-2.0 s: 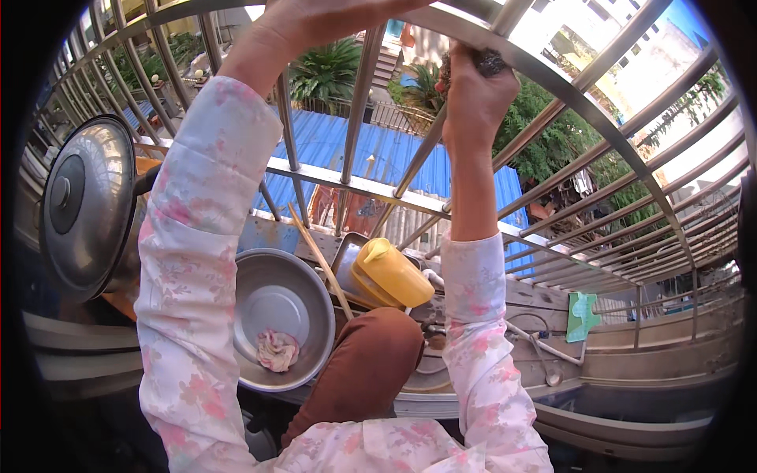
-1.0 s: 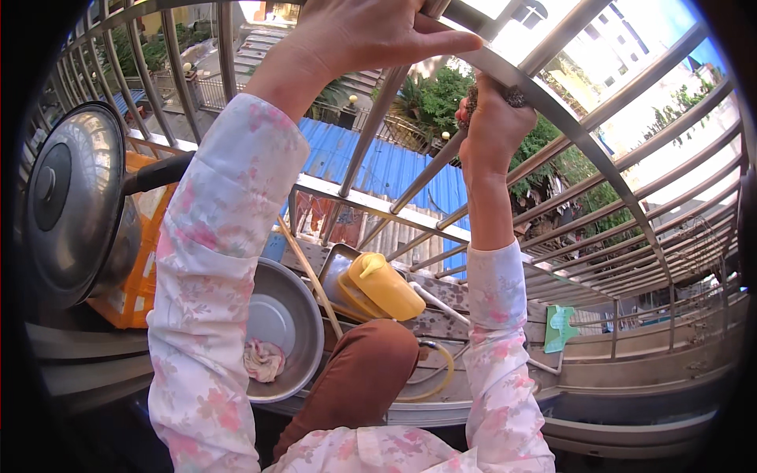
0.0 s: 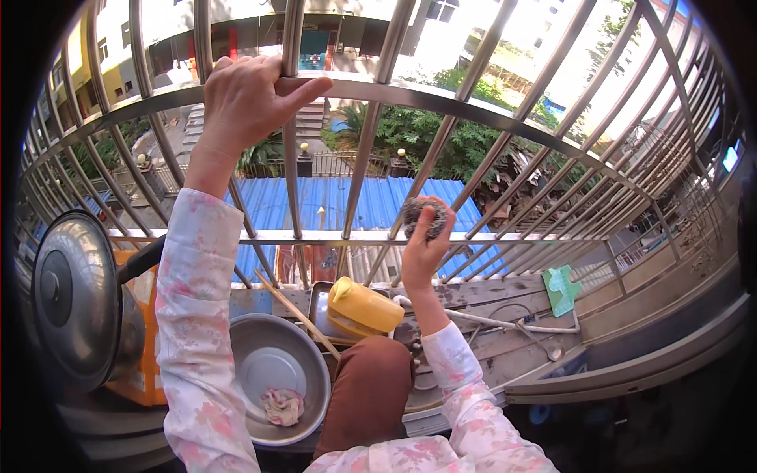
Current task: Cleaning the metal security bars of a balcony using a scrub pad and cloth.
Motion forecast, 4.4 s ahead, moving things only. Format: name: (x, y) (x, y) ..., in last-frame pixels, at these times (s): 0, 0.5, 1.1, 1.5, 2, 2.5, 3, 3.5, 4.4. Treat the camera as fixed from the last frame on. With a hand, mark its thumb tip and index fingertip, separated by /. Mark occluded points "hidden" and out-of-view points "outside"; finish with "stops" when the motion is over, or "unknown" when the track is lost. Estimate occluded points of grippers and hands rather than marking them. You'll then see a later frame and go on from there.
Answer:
steel wool scrub pad: (423, 218) (445, 127) (432, 166) (418, 206) (408, 132) (347, 242) (345, 253) (431, 290) (429, 254)
left hand: (329, 88)/(276, 87) (325, 81)/(270, 80) (335, 82)/(283, 82) (327, 61)/(294, 75) (315, 59)/(290, 79) (309, 55)/(292, 69) (310, 53)/(291, 72) (310, 51)/(289, 61) (330, 236)/(322, 218)
right hand: (424, 209)/(432, 201) (444, 113)/(438, 123) (419, 152)/(429, 160) (402, 200)/(420, 197) (402, 129)/(423, 109) (354, 237)/(344, 228) (359, 249)/(360, 246) (434, 294)/(436, 287) (425, 259)/(433, 248)

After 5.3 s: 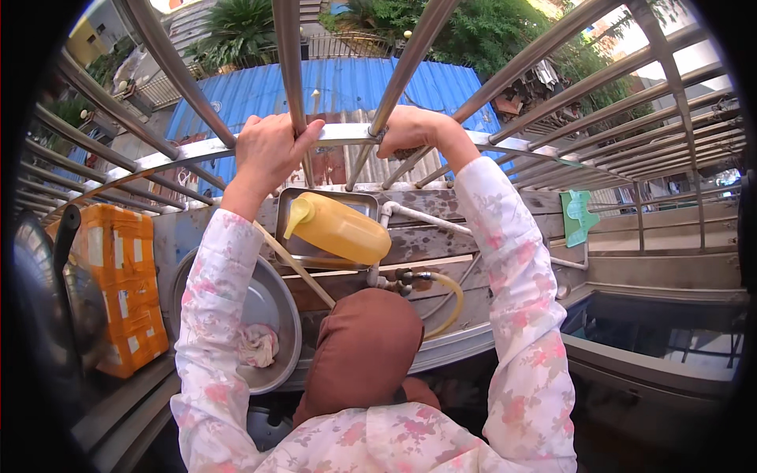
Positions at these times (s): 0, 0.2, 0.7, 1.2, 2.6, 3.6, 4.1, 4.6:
steel wool scrub pad: (384, 140) (373, 129) (399, 147) (437, 137) (404, 127) (382, 129) (455, 131) (457, 134)
left hand: (321, 125)/(300, 134) (317, 125)/(294, 139) (323, 125)/(301, 138) (319, 122)/(296, 138) (317, 121)/(296, 136) (313, 122)/(294, 136) (309, 119)/(285, 139) (311, 121)/(288, 140)
right hand: (383, 156)/(382, 144) (374, 146)/(375, 131) (411, 140)/(405, 123) (420, 134)/(443, 129) (404, 147)/(412, 124) (383, 154)/(391, 131) (456, 136)/(460, 127) (466, 137)/(466, 126)

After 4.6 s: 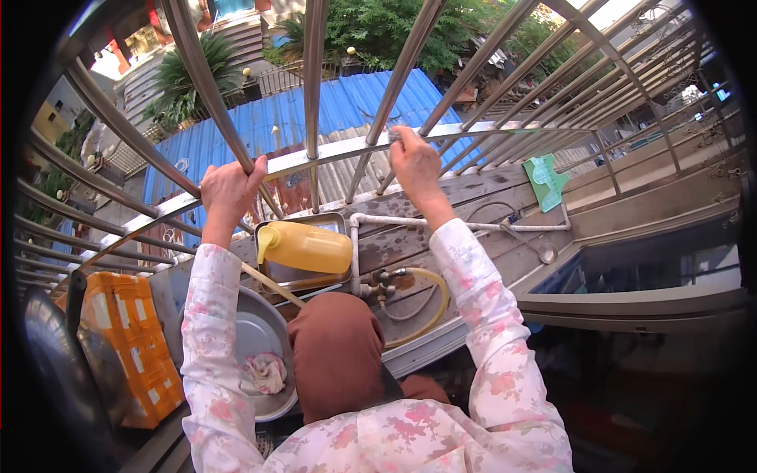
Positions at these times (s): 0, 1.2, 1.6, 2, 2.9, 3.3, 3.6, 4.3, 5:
steel wool scrub pad: (395, 136) (391, 139) (413, 147) (439, 130) (452, 128) (447, 128) (450, 159) (484, 126) (467, 125)
left hand: (263, 159)/(249, 180) (253, 160)/(239, 181) (254, 160)/(240, 180) (253, 162)/(239, 181) (256, 159)/(241, 179) (255, 161)/(240, 179) (249, 161)/(235, 181) stops
right hand: (403, 136)/(402, 126) (391, 146)/(397, 139) (420, 157)/(419, 145) (432, 133)/(435, 123) (459, 140)/(458, 127) (448, 137)/(451, 130) (464, 156)/(461, 141) (485, 135)/(487, 124) (474, 133)/(473, 130)

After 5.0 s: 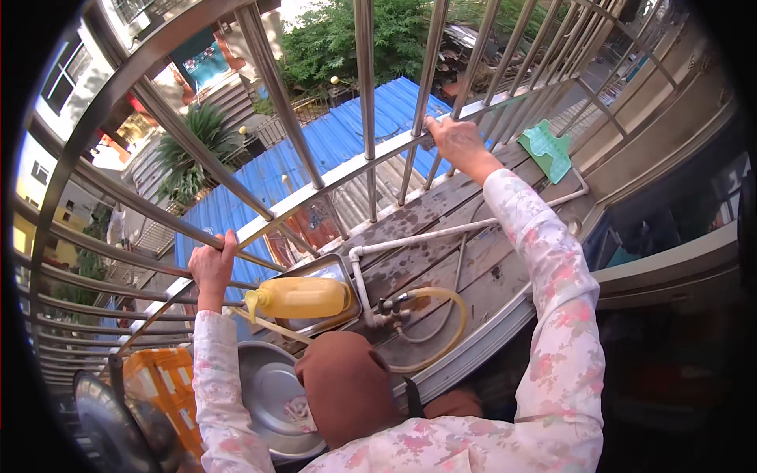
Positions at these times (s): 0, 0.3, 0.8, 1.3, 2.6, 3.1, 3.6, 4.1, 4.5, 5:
steel wool scrub pad: (428, 125) (450, 115) (424, 151) (413, 184) (416, 184) (414, 200) (393, 199) (384, 193) (387, 211) (398, 168)
right hand: (439, 132)/(437, 128) (454, 128)/(451, 117) (407, 154)/(422, 148) (400, 182)/(413, 184) (406, 177)/(411, 179) (399, 199)/(421, 192) (378, 200)/(394, 190) (373, 188)/(381, 186) (373, 211)/(385, 206) (379, 159)/(382, 154)

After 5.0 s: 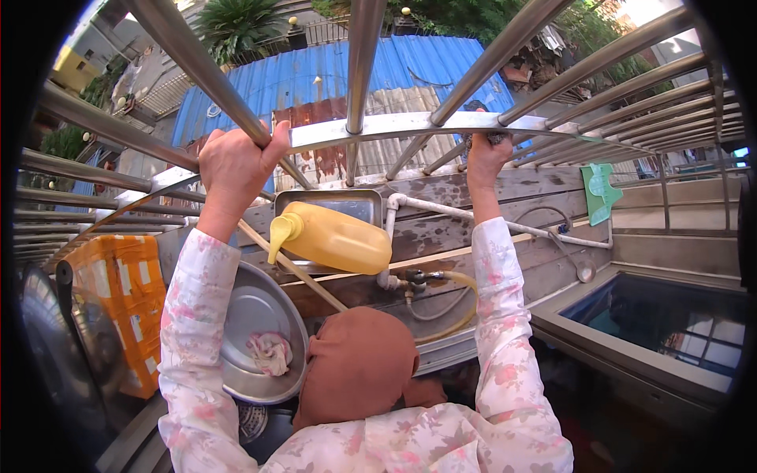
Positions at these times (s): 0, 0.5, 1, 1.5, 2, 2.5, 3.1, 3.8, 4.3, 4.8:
steel wool scrub pad: (493, 138) (442, 166) (438, 154) (413, 157) (408, 172) (445, 137) (408, 174) (361, 161) (362, 170) (362, 158)
left hand: (287, 126)/(266, 150) (281, 126)/(258, 154) (284, 123)/(267, 146) (293, 121)/(276, 146) (303, 125)/(283, 145) (296, 120)/(275, 146) (298, 122)/(277, 148) (300, 133)/(278, 155) (314, 131)/(288, 147) (307, 134)/(277, 149)
right hand: (478, 118)/(483, 114) (428, 159)/(439, 162) (419, 154)/(439, 141) (396, 151)/(404, 152) (390, 172)/(405, 166) (423, 125)/(426, 115) (388, 174)/(408, 169) (336, 155)/(342, 151) (346, 180)/(352, 175) (337, 160)/(337, 155)

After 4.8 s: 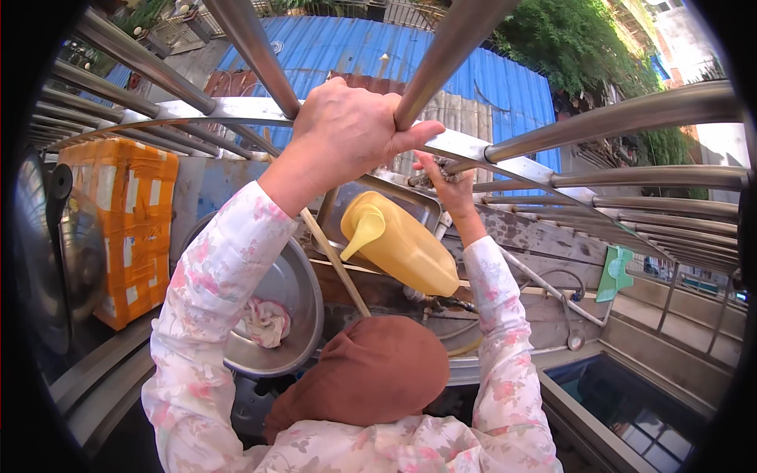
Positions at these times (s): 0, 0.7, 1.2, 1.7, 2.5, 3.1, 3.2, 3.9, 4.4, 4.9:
steel wool scrub pad: (445, 169) (454, 183) (478, 300) (386, 267) (312, 238) (388, 136) (393, 148) (396, 151) (381, 165) hidden
left hand: (438, 136)/(387, 130) (440, 132)/(395, 124) (258, 273)/(253, 259) (276, 323)/(272, 310) (311, 233)/(320, 220) (389, 148)/(396, 128) (373, 151)/(383, 134) (416, 155)/(404, 136) (396, 170)/(384, 159) (428, 144)/(428, 138)
right hand: (420, 160)/(421, 154) (439, 188)/(449, 180) (443, 314)/(449, 260) (285, 272)/(280, 263) (341, 281)/(344, 241) (428, 261)/(446, 233) (425, 262)/(443, 234) (413, 272)/(434, 243) (408, 265)/(427, 237) (404, 274)/(425, 243)

